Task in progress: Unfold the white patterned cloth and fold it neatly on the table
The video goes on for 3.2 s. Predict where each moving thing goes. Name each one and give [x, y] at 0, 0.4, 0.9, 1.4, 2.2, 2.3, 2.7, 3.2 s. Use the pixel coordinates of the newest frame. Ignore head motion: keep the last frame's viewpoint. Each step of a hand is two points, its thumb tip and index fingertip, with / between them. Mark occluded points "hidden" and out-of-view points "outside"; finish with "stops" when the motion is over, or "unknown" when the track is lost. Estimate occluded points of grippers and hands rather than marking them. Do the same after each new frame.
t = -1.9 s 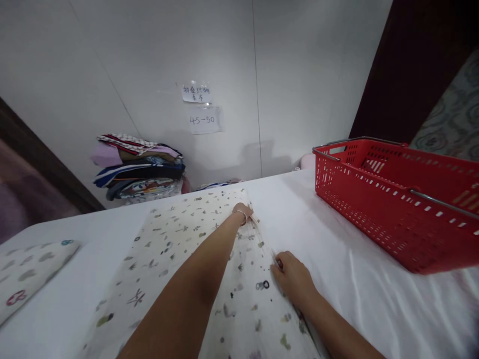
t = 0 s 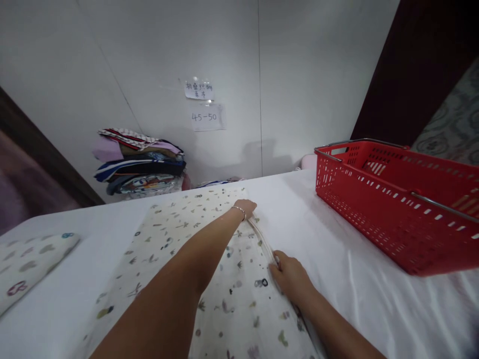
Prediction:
white patterned cloth: [187, 257] [188, 260] [188, 261] [189, 261] [191, 259] [192, 263] [192, 263] [189, 300]
left hand: [249, 214]/[252, 213] [250, 211]/[252, 209] [250, 211]/[252, 208] [253, 212]/[255, 210] [253, 218]/[254, 206] [253, 224]/[255, 214] [135, 304]/[141, 286] unknown
right hand: [274, 265]/[273, 263] [274, 266]/[274, 263] [275, 267]/[276, 269] [276, 266]/[276, 263] [265, 276]/[261, 257] [260, 284]/[257, 261] [260, 288]/[259, 263] [296, 319]/[293, 284]

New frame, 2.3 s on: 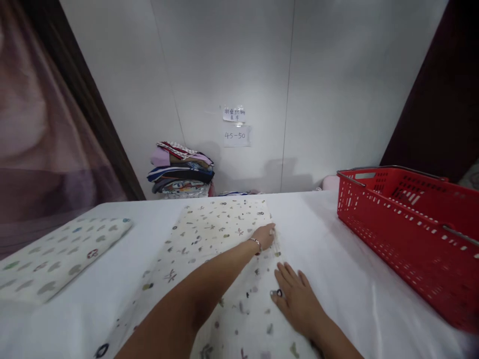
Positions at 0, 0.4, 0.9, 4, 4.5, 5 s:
white patterned cloth: [217, 259] [217, 259] [211, 292] [216, 240] [229, 207] [221, 276]
left hand: [272, 235]/[274, 226] [172, 283]/[176, 270] unknown
right hand: [276, 294]/[274, 272] [276, 297]/[275, 273] [311, 336]/[309, 301] [341, 162]/[339, 156] [338, 212]/[339, 205] [345, 323]/[347, 310]

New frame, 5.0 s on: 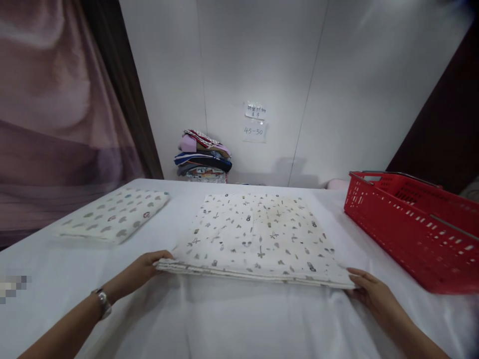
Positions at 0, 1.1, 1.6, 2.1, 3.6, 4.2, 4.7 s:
left hand: [173, 268]/[172, 269] [245, 293]/[251, 283] [257, 281]/[259, 283] [263, 287]/[262, 281] [277, 281]/[279, 286] [279, 284]/[280, 287] [269, 283]/[273, 282]
right hand: [349, 274]/[350, 268] [305, 291]/[292, 280] [294, 284]/[288, 282] [296, 286]/[290, 284] [292, 282]/[285, 279] [293, 287]/[285, 281] [294, 286]/[286, 281]

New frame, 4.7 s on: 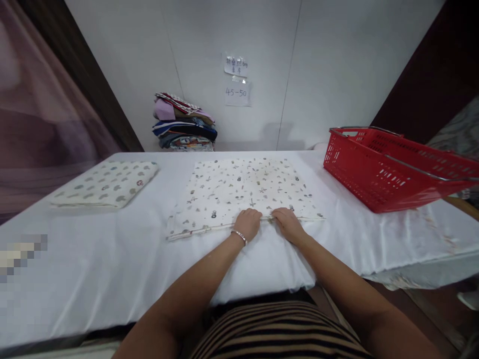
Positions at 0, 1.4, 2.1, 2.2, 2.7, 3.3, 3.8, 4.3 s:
white patterned cloth: [244, 191] [238, 192] [233, 192] [233, 191] [233, 191] [235, 192] [236, 193] [251, 194]
left hand: [257, 220]/[260, 219] [263, 220]/[264, 219] [262, 221]/[265, 219] [262, 220]/[265, 219] [262, 220]/[264, 220] [265, 224]/[268, 225] [266, 226]/[269, 226] [267, 228]/[267, 226]
right hand: [276, 218]/[270, 217] [276, 220]/[271, 216] [319, 210]/[325, 214] [320, 204]/[325, 209] [319, 214]/[325, 218] [329, 216]/[328, 215] [315, 213]/[313, 209] [277, 232]/[271, 219]

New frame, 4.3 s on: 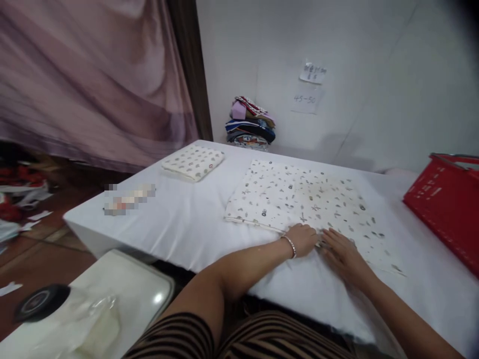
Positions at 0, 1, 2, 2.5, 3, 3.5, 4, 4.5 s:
white patterned cloth: [303, 202] [303, 206] [295, 202] [294, 201] [293, 200] [292, 201] [291, 203] [295, 204]
left hand: [314, 243]/[314, 241] [229, 219]/[223, 218] [224, 216]/[222, 213] [223, 217]/[225, 213] [221, 218]/[226, 212] [219, 218]/[224, 214] [219, 214]/[222, 208] [217, 215]/[217, 208]
right hand: [325, 252]/[320, 235] [283, 237]/[278, 233] [245, 220]/[241, 218] [229, 216]/[227, 218] [225, 217]/[227, 218] [230, 209]/[232, 212] [223, 215]/[226, 217] [228, 223]/[223, 221]

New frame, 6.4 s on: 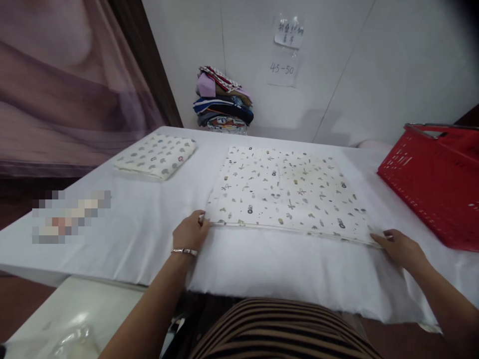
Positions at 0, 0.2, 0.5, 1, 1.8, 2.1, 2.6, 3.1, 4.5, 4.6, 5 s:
left hand: [204, 220]/[203, 213] [208, 216]/[206, 210] [247, 220]/[248, 218] [250, 220]/[250, 221] [251, 223]/[250, 223] [250, 220]/[248, 220] [266, 226]/[266, 227] [268, 223]/[267, 225] [264, 227]/[268, 227] [264, 227]/[268, 227] [258, 226]/[261, 223]
right hand: [372, 233]/[380, 237] [350, 228]/[349, 221] [287, 229]/[281, 226] [285, 225]/[281, 225] [286, 227]/[281, 228] [286, 223]/[283, 224] [286, 223]/[282, 224] [286, 224]/[281, 225] [278, 229]/[277, 226] [276, 227]/[274, 226] [277, 229]/[273, 227]

